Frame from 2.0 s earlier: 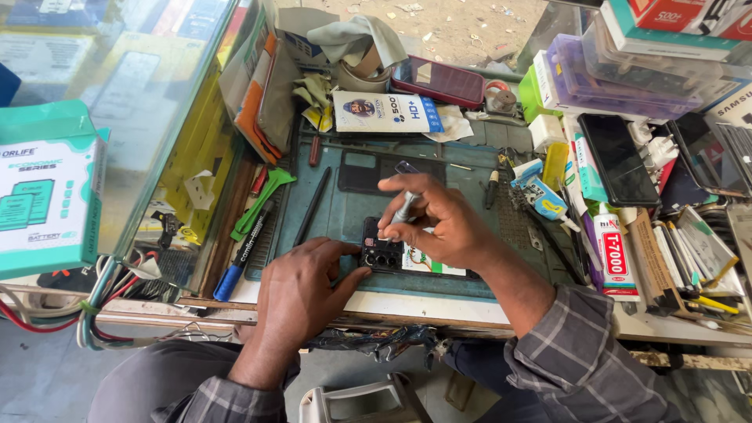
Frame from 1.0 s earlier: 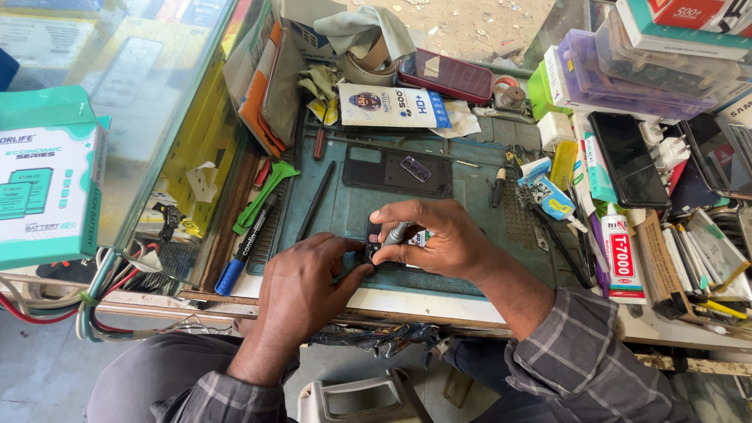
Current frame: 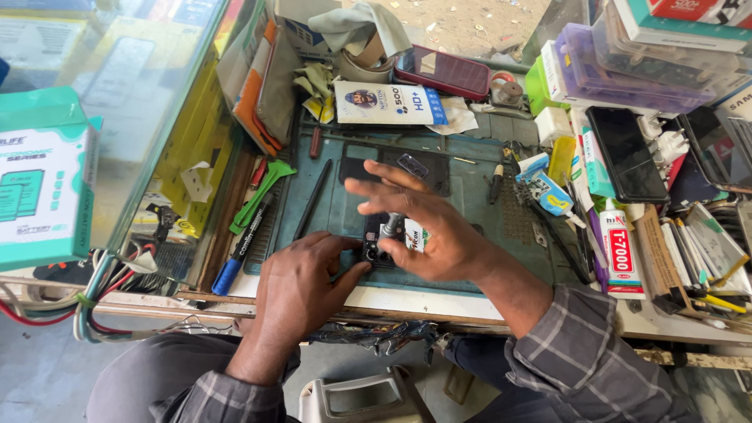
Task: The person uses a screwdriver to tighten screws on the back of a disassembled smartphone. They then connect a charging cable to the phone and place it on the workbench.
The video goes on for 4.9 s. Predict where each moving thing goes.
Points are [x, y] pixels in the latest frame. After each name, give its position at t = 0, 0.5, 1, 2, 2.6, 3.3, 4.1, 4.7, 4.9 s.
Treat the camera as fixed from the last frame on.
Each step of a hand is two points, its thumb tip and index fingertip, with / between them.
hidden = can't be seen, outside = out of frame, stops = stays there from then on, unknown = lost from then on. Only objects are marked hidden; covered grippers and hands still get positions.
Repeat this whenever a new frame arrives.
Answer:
silver precision screwdriver: [391, 227] [391, 227] [392, 228] [388, 231] [399, 204] [459, 146] [409, 220] [410, 225] [415, 230]
right hand: [382, 246]/[363, 211] [386, 241]/[364, 207] [393, 243]/[364, 209] [379, 265]/[367, 205] [397, 226]/[390, 156] [444, 148]/[458, 140] [400, 248]/[389, 201] [394, 258]/[388, 215] [396, 265]/[402, 226]

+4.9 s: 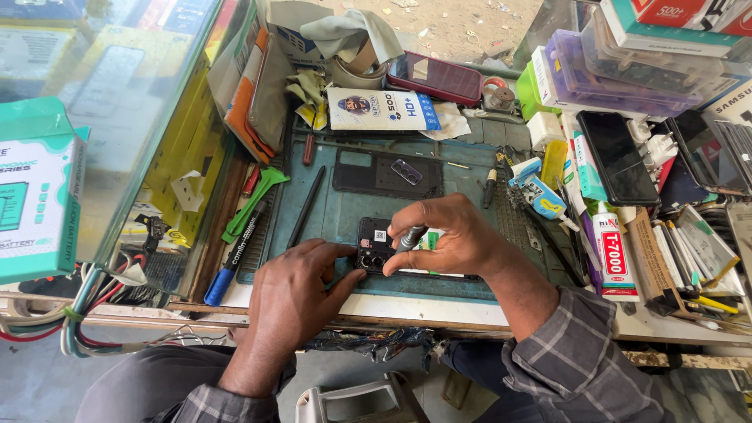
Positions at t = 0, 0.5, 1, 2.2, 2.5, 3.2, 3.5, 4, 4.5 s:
right hand: [391, 274]/[397, 234] [395, 266]/[378, 249] [390, 268]/[373, 238] [403, 254]/[367, 225] [391, 265]/[364, 230] [395, 252]/[377, 206] [408, 258]/[374, 222] [400, 263]/[375, 224] [415, 256]/[374, 217]

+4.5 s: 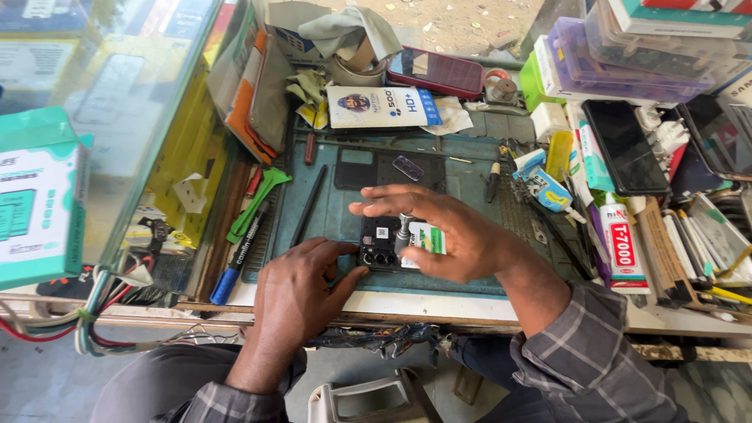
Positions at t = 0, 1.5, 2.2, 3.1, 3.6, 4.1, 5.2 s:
silver precision screwdriver: [403, 233] [401, 225] [452, 147] [459, 141] [385, 203] [368, 228] [360, 244]
left hand: [361, 272]/[351, 250] [363, 273]/[352, 252] [360, 273]/[350, 252] [362, 271]/[351, 253] [343, 272]/[335, 267] stops
right hand: [414, 250]/[370, 212] [407, 249]/[373, 193] [449, 141]/[457, 133] [445, 150]/[468, 125] [379, 226]/[384, 165] [362, 255]/[351, 210] [355, 268]/[340, 228]

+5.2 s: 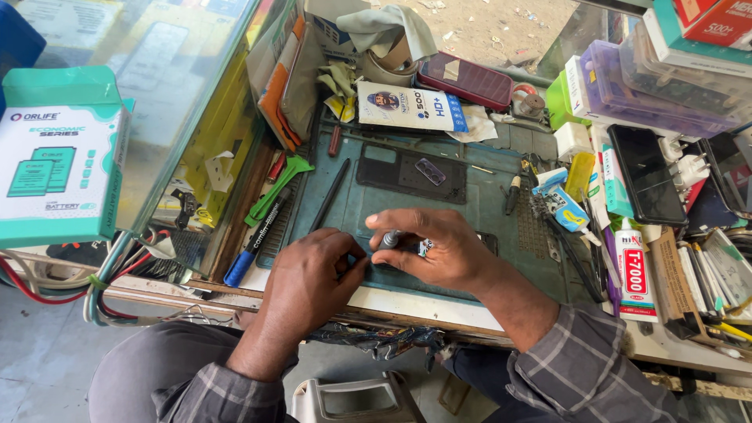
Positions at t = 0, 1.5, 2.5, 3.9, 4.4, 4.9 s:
silver precision screwdriver: [389, 241] [397, 234] [396, 229] [402, 214] stops
left hand: [363, 265]/[352, 259] [362, 265]/[354, 259] [363, 266]/[356, 259] [371, 262]/[367, 253] stops
right hand: [379, 264]/[373, 222] [379, 258]/[370, 216] [390, 245]/[376, 201] [406, 224]/[408, 177] [407, 213]/[406, 168] [408, 214]/[413, 170]

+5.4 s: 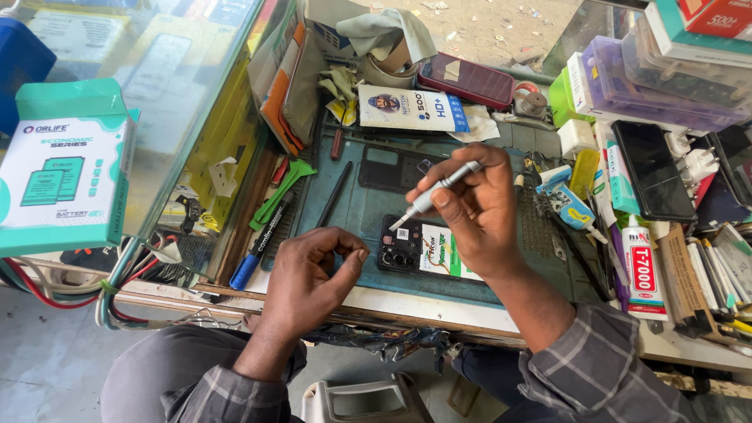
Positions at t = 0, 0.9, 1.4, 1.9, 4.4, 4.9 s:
silver precision screwdriver: [435, 192] [392, 276] [392, 285] [421, 222] [446, 172] [440, 146]
left hand: [360, 256]/[359, 257] [373, 275]/[366, 268] [365, 279]/[362, 269] [360, 278]/[355, 274] unknown
right hand: [436, 196]/[452, 155] [396, 287]/[384, 264] [388, 290]/[380, 266] [415, 233]/[418, 220] [446, 186]/[441, 173] [432, 156]/[438, 162]

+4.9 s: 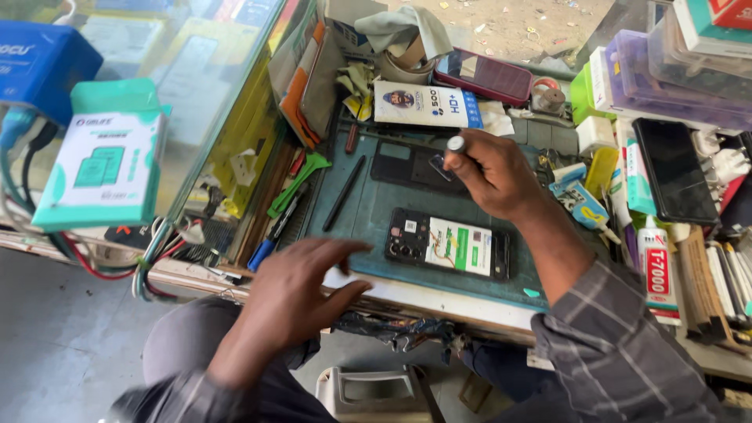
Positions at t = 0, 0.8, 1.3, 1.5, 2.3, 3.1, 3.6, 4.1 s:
silver precision screwdriver: [455, 147] [421, 178] [410, 192] [411, 195] [401, 203] [396, 182] hidden hidden
left hand: [362, 289]/[359, 246] [391, 253]/[375, 207] [390, 253]/[376, 213] [391, 252]/[376, 213] [389, 253]/[373, 216] outside outside [397, 240]/[400, 221]
right hand: [446, 157]/[453, 163] [410, 201]/[412, 156] [399, 220]/[395, 172] [398, 225]/[396, 177] [394, 222]/[381, 189] [402, 187]/[368, 165] unknown

